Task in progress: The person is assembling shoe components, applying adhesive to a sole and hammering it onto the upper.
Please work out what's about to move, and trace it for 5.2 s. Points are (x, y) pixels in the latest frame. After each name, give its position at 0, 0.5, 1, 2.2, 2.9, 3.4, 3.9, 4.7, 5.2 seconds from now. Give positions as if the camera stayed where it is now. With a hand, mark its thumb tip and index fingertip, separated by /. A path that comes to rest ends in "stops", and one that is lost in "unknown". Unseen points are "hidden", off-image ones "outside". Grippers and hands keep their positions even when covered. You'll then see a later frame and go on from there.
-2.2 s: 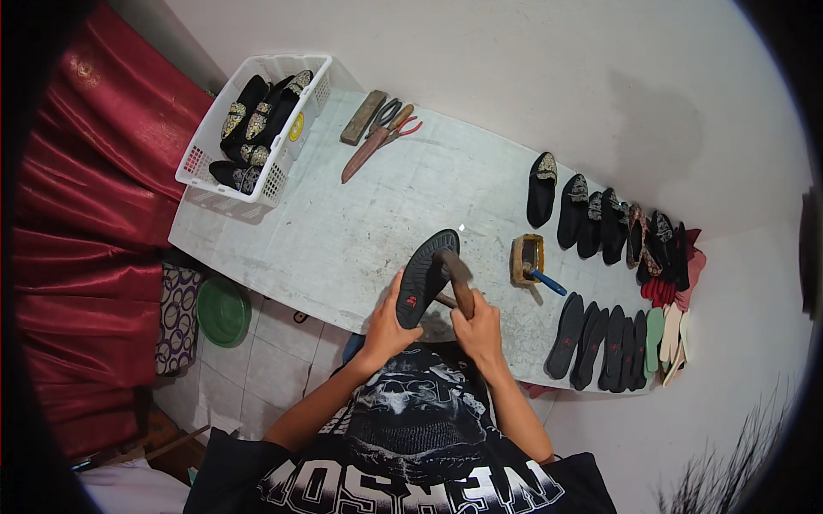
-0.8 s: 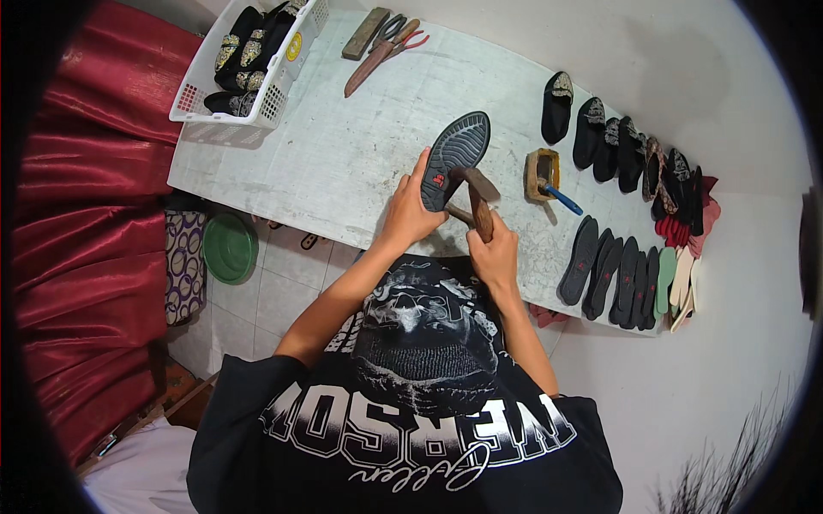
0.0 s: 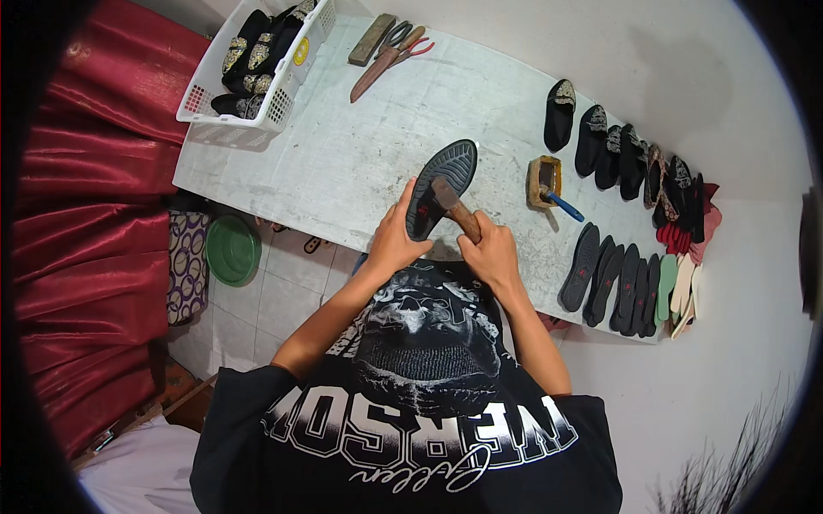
black loafer with gold embroidery: (440, 188) (438, 189) (455, 172) (464, 156) (467, 153) (462, 155) (467, 155) (453, 156) (449, 170)
wooden-handled hammer: (459, 211) (483, 186) (464, 203) (470, 197) (474, 203) (470, 206) (467, 217) (466, 237) (471, 231)
left hand: (427, 239)/(411, 174) (426, 240)/(411, 175) (441, 225)/(427, 158) (451, 211)/(432, 144) (449, 209)/(436, 148) (458, 216)/(439, 149) (453, 217)/(456, 169) (445, 219)/(445, 175) (440, 231)/(439, 185)
right hand: (467, 235)/(477, 230) (483, 211)/(493, 208) (465, 227)/(474, 220) (469, 225)/(479, 223) (474, 230)/(482, 228) (472, 233)/(476, 231) (470, 244)/(477, 237) (464, 258)/(472, 254) (466, 251)/(475, 247)

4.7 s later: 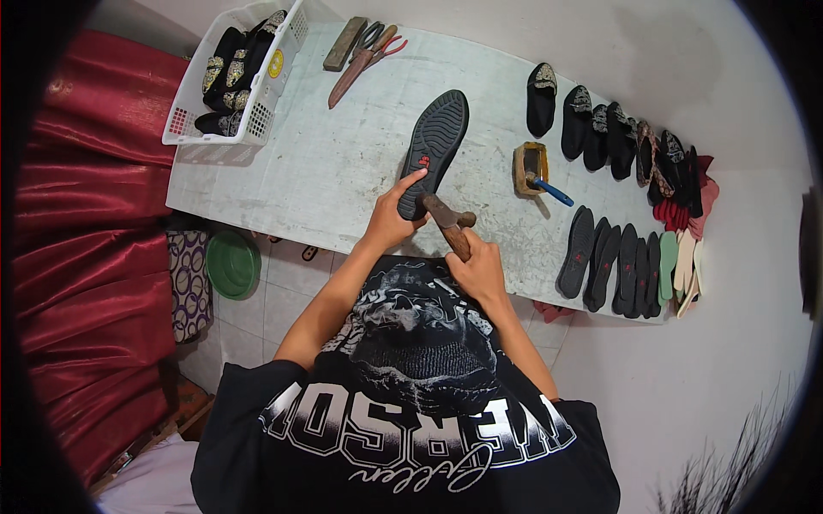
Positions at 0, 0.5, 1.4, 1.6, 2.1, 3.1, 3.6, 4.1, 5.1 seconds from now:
black loafer with gold embroidery: (432, 152) (430, 166) (419, 182) (426, 179) (431, 174) (430, 183) (425, 187) (418, 198) (417, 197)
wooden-handled hammer: (453, 231) (458, 225) (465, 203) (467, 202) (487, 187) (469, 175) (460, 169) (450, 179) (428, 200)
left hand: (430, 215)/(426, 171) (427, 228)/(421, 182) (418, 247)/(411, 198) (446, 208)/(420, 155) (451, 180)/(421, 130) (442, 193)/(422, 141) (446, 190)/(421, 137) (433, 188)/(428, 181) (439, 156)/(436, 156)
right hand: (452, 252)/(461, 248) (455, 246)/(463, 241) (461, 228)/(467, 222) (463, 229)/(468, 222) (476, 217)/(482, 213) (468, 201)/(476, 198) (455, 193)/(465, 193) (447, 201)/(457, 198) (439, 224)/(447, 217)

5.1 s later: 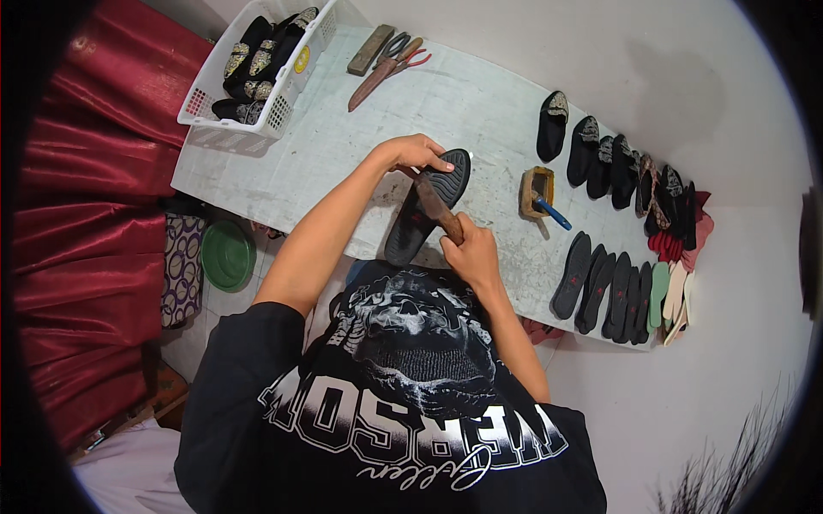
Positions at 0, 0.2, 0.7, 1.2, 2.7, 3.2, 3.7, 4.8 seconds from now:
black loafer with gold embroidery: (428, 207) (430, 208) (430, 206) (430, 207) (449, 165) (448, 172) (442, 183) (433, 199)
wooden-handled hammer: (440, 211) (436, 217) (430, 246) (430, 261) (446, 252) (448, 241) (452, 237) (479, 221)
left hand: (454, 170)/(450, 170) (454, 173)/(451, 169) (456, 172)/(452, 167) (455, 169)/(454, 167) (474, 123)/(472, 122) (472, 130)/(472, 127) (470, 142)/(470, 139) (461, 161)/(462, 158)
right hand: (448, 235)/(456, 229) (442, 242)/(450, 232) (437, 267)/(446, 255) (439, 280)/(446, 270) (450, 274)/(461, 269) (453, 264)/(463, 261) (453, 259)/(463, 255) (472, 243)/(479, 241)

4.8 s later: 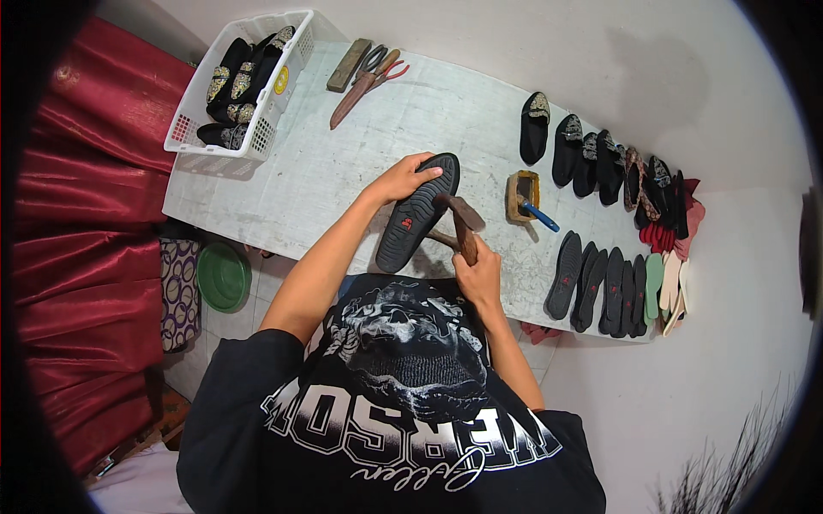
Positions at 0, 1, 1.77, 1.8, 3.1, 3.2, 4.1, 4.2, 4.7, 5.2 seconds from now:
wooden-handled hammer: (464, 231) (461, 205) (434, 247) (434, 249) (434, 245) (433, 245) (448, 198) (443, 202) (429, 235) (449, 238)
left hand: (443, 172)/(445, 169) (432, 175)/(436, 171) (431, 170)/(435, 170) (431, 170)/(436, 172) (432, 236)/(410, 169) stops
right hand: (459, 253)/(466, 250) (456, 229)/(464, 232) (439, 271)/(447, 265) (437, 273)/(446, 266) (439, 268)/(448, 264) (438, 268)/(447, 263) (447, 220)/(456, 216) (442, 224)/(451, 220) (434, 258)/(441, 249) (441, 260)/(449, 254)

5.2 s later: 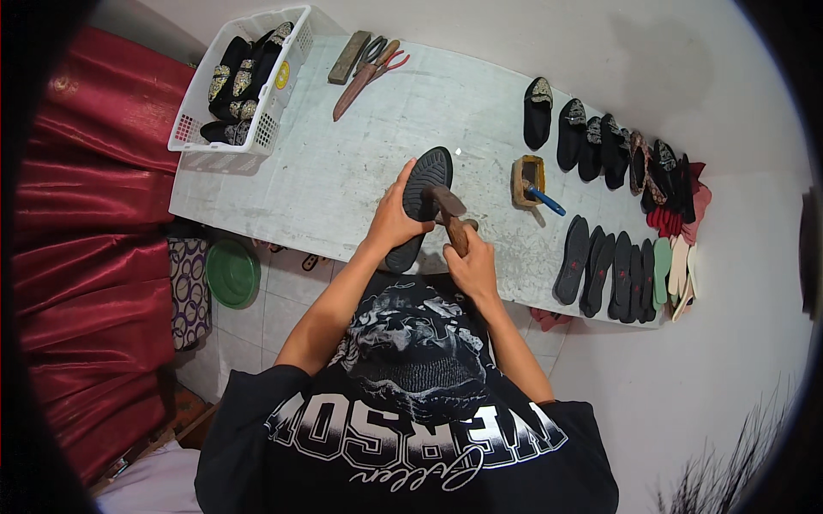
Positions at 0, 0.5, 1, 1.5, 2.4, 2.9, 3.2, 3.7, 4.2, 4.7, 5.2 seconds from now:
black loafer with gold embroidery: (420, 206) (417, 208) (417, 205) (417, 205) (418, 208) (419, 206) (426, 193) (442, 160) (443, 168) (373, 184) (288, 169)
wooden-handled hammer: (454, 222) (466, 242) (486, 259) (512, 254) (514, 263) stops
left hand: (434, 224)/(412, 157) (430, 211)/(413, 158) (475, 261)/(473, 222) (504, 265)/(479, 233) (425, 265)/(396, 241) (410, 268)/(398, 240) (406, 252)/(400, 222) (416, 210)/(412, 178) (387, 198)/(383, 168) (300, 194)/(315, 187) (246, 201)/(265, 191)
right hand: (447, 246)/(456, 240) (450, 259)/(458, 262) (474, 274)/(483, 274) (501, 271)/(513, 262) (457, 212)/(462, 199) (435, 179)/(452, 164) (452, 165)/(464, 157) (476, 137)/(484, 137) (509, 144)/(511, 124) (438, 167)/(444, 155) (339, 128)/(349, 132)

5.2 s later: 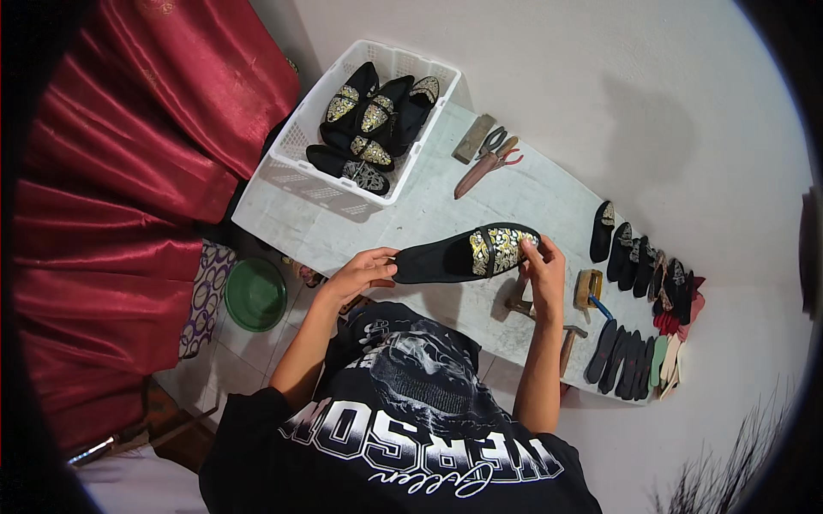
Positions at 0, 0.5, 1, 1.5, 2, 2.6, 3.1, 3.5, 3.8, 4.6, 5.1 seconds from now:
black loafer with gold embroidery: (463, 254) (429, 194) (394, 108) (387, 114) (387, 109) (383, 100) stops
left hand: (395, 264)/(405, 256) (374, 230)/(380, 218) (367, 133)/(362, 131) (373, 135)/(361, 136) (364, 127)/(360, 132) (410, 180)/(407, 158) (487, 275)/(498, 258) (518, 292)/(521, 274) (506, 283)/(505, 279) (590, 261)/(590, 253) (583, 251)/(570, 245)
right hand: (524, 240)/(520, 240) (478, 152)/(479, 146) (425, 76)/(423, 65) (410, 88)/(405, 75) (414, 87)/(415, 73) (436, 198)/(443, 177) (510, 296)/(524, 282) (527, 311)/(536, 299) (524, 310)/(526, 303) (592, 274)/(593, 269) (587, 254)/(589, 252)

